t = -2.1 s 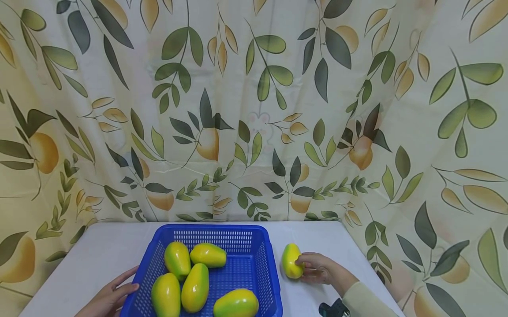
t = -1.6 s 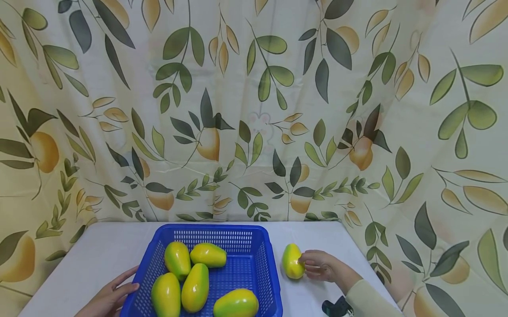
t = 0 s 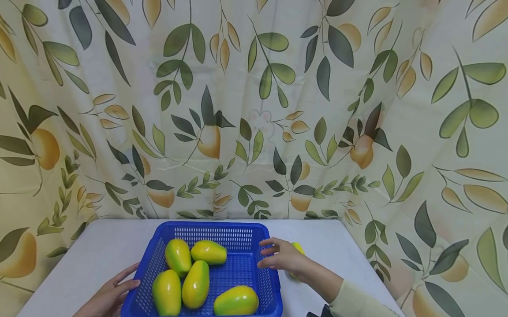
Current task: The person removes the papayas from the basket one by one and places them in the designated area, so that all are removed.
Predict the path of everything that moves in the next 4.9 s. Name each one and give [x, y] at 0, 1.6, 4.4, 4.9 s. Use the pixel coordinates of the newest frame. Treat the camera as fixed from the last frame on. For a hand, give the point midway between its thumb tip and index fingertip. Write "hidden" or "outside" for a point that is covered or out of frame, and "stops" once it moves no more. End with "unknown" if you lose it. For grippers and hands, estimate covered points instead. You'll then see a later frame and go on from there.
right hand: [269, 254] [244, 282] [244, 298] [244, 296]

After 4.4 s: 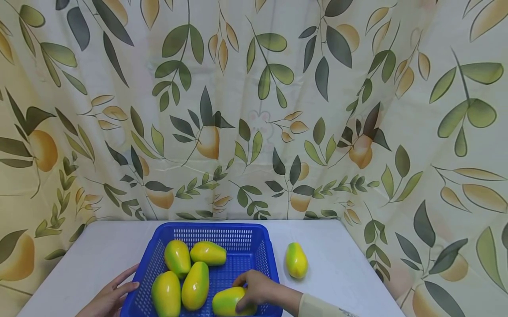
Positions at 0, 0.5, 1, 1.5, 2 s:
yellow-green papaya: [234, 302] [234, 301] [234, 296] [235, 289] [237, 283]
right hand: [244, 299] [244, 297] [244, 293] [245, 285] [247, 278]

